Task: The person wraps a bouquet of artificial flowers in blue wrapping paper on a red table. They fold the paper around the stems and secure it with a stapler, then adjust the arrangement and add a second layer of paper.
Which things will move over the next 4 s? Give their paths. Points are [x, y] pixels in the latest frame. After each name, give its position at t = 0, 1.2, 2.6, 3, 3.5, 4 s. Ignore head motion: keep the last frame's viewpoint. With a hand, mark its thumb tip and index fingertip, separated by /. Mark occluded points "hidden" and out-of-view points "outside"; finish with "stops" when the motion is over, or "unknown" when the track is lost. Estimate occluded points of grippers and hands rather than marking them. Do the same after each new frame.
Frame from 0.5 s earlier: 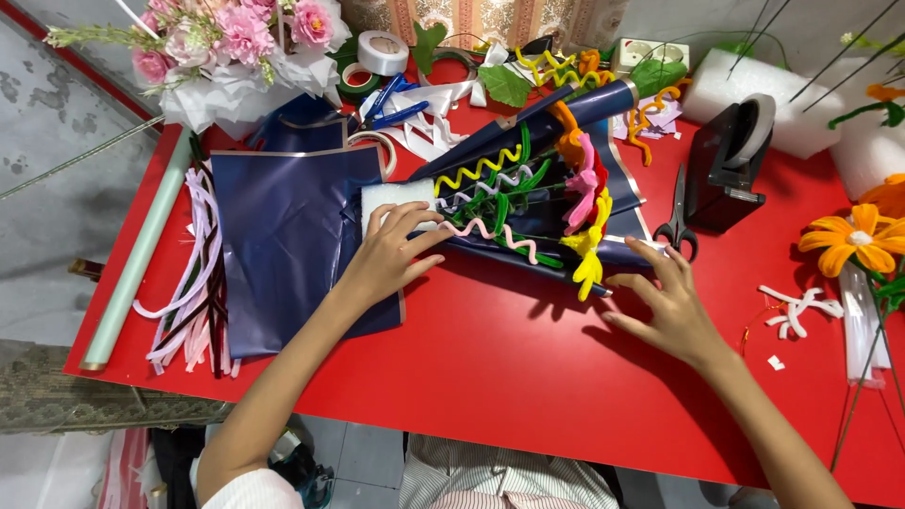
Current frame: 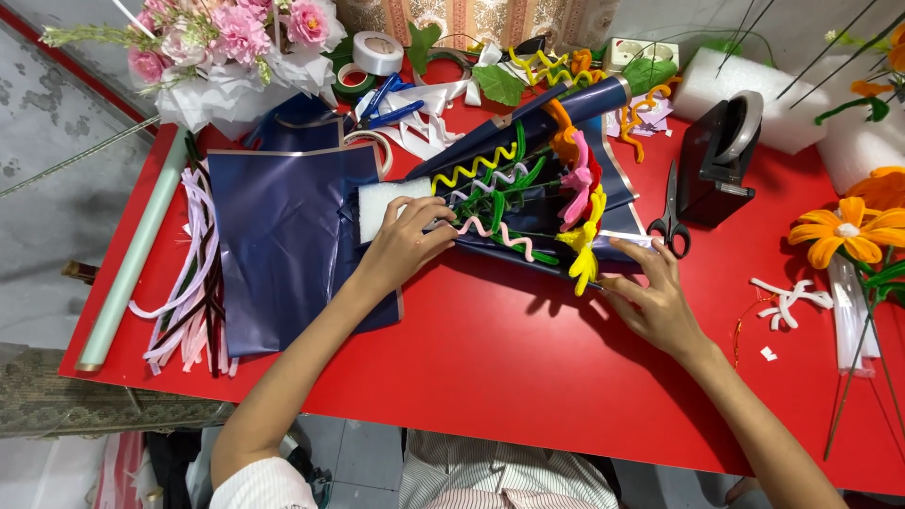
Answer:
left hand: [453, 240]/[452, 236] [437, 246]/[439, 234] [474, 248]/[477, 241] [412, 245]/[415, 224] [413, 259]/[403, 179] [422, 253]/[396, 180]
right hand: [601, 287]/[603, 282] [652, 247]/[645, 236] [613, 274]/[615, 266] [646, 264]/[634, 257] [651, 255]/[640, 254] [654, 252]/[640, 252]

